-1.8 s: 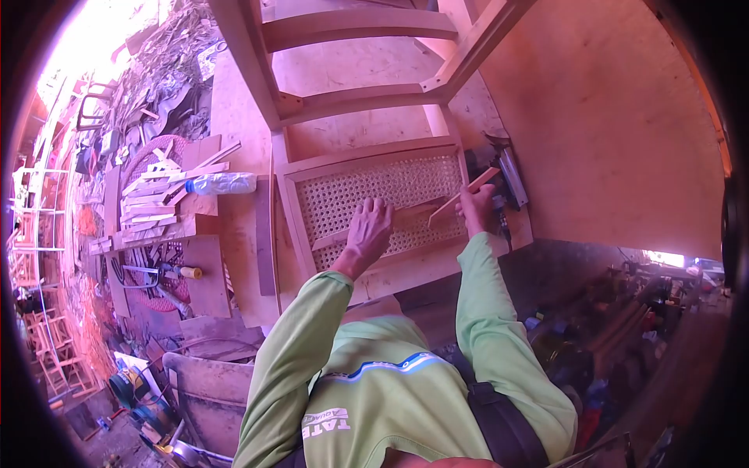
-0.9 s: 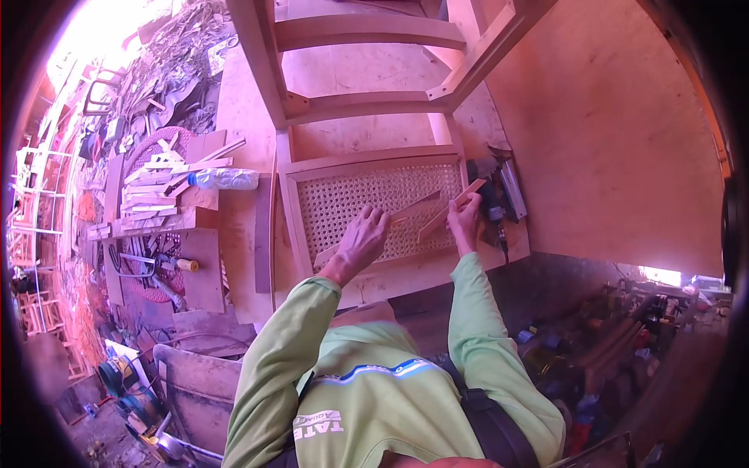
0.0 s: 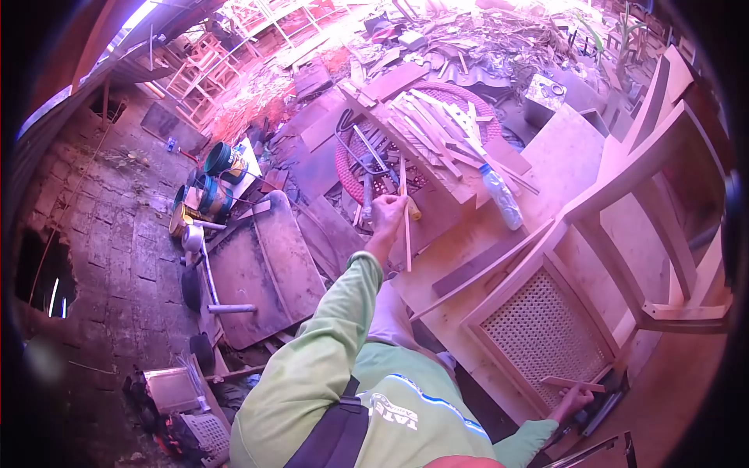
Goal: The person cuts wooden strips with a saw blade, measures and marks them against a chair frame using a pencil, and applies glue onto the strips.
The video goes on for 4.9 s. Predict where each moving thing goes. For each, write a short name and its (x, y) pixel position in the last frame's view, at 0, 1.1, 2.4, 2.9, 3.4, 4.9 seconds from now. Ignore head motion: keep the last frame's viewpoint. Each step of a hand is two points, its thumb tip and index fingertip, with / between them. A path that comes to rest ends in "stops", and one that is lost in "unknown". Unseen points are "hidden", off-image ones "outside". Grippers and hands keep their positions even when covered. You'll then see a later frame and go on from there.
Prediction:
flat wooden strip: (405, 213) (425, 194) stops
medium mitred wooden strip: hidden hidden hidden hidden (513, 288) (513, 306)
left hand: (403, 197)/(400, 201) (417, 179)/(409, 179) (393, 182)/(387, 186) (450, 226)/(448, 224) (510, 302)/(509, 290) (498, 363)/(511, 361)
right hand: (583, 380)/(584, 387) (582, 383)/(584, 388) (580, 383)/(584, 389) (582, 388)/(589, 391) (585, 321)/(594, 312) (595, 322)/(595, 317)

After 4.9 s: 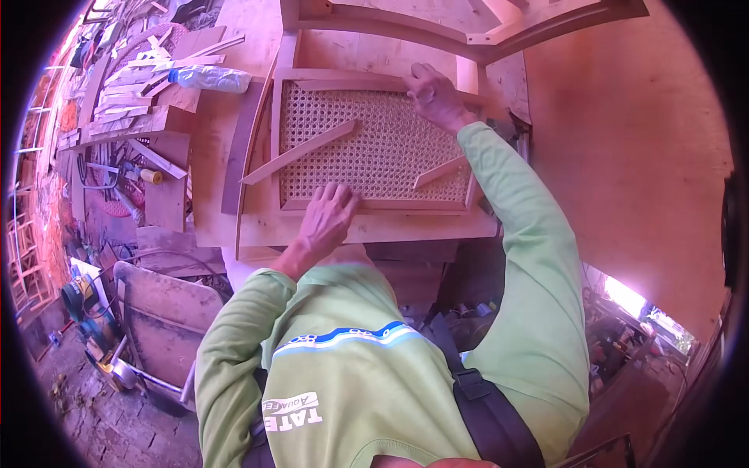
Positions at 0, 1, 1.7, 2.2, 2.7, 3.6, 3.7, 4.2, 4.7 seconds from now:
long curved wooden strip: (384, 88) (388, 85) (376, 65) (269, 54) (269, 111) (170, 86) (170, 85) (211, 126) (178, 129)
glue-tipped wooden stick: hidden (131, 68) (131, 68) (131, 68) (175, 60) (114, 71) (105, 73) (50, 97) (73, 105)
left hand: (346, 213)/(357, 200) (300, 175)/(297, 153) (90, 105)/(91, 101) (130, 54)/(133, 49) (193, 69)/(202, 58) (80, 54)/(89, 47) (63, 72)/(77, 60) (33, 165)/(73, 92) (65, 155)/(82, 126)
right hand: (416, 90)/(410, 85) (415, 96)/(407, 82) (411, 78)/(409, 59) (238, 103)/(238, 79) (225, 147)/(234, 133) (146, 114)/(157, 101) (144, 112)/(154, 98) (198, 124)/(195, 116) (167, 126)/(163, 124)

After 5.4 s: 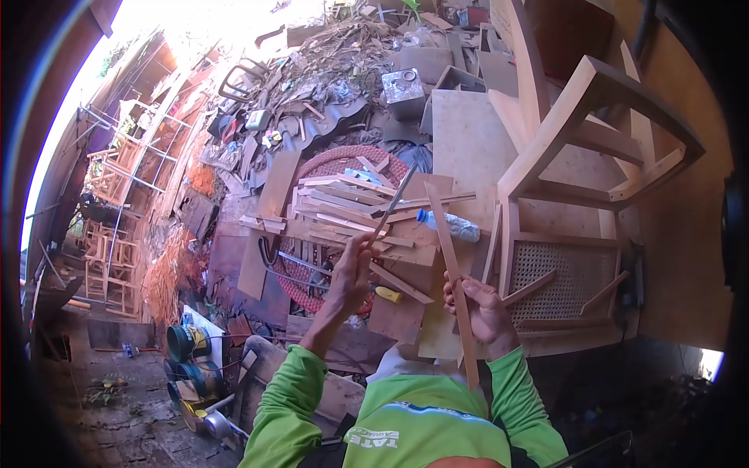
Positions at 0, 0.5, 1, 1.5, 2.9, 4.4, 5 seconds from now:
long curved wooden strip: (455, 283) (457, 285) (456, 297) (457, 296) (463, 301) (498, 296) (467, 302)
glue-tipped wooden stick: (387, 213) (400, 220) (402, 234) (392, 240) (430, 261) (443, 312) (446, 297)
left hand: (372, 254)/(374, 238) (374, 258)/(372, 239) (378, 271)/(376, 251) (369, 283)/(369, 268) (394, 292)/(396, 274) (401, 335)/(404, 318) (420, 327)/(425, 313)
right hand: (466, 282)/(448, 275) (470, 297)/(456, 289) (468, 301)/(451, 293) (468, 298)/(451, 290) (471, 297)/(454, 291) (509, 297)/(493, 289) (477, 301)/(465, 282)

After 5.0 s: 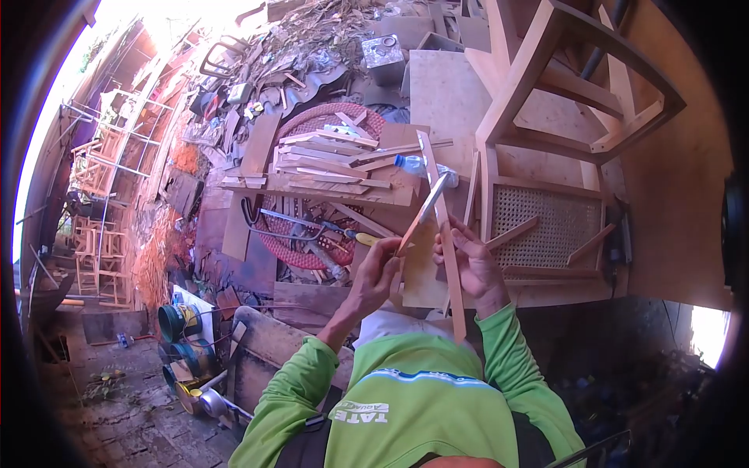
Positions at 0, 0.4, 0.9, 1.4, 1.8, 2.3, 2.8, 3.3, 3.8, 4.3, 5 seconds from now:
long curved wooden strip: (446, 234) (436, 236) (440, 236) (462, 220) (472, 211) (468, 216) (472, 217) (470, 222) (482, 214) (464, 226) (424, 229)
glue-tipped wooden stick: (420, 218) (431, 222) (434, 232) (419, 239) (409, 233) (419, 243) (445, 243) (445, 237) (438, 271) (409, 258) (414, 241)
left hand: (399, 260)/(403, 246) (400, 257)/(400, 239) (401, 259)/(403, 243) (384, 265)/(387, 250) (387, 273)/(396, 260) (395, 272)/(412, 262) (413, 278)/(416, 261) (410, 271)/(415, 253) (396, 298)/(405, 284) (390, 296)/(396, 285) (388, 279)/(386, 259)
right hand: (455, 231)/(443, 215) (449, 231)/(434, 222) (454, 237)/(440, 234) (473, 224)/(461, 217) (483, 208)/(473, 200) (478, 202)/(467, 193) (483, 204)/(468, 201) (480, 208)/(469, 205) (491, 199)/(479, 195) (473, 211)/(459, 205) (428, 216)/(414, 214)

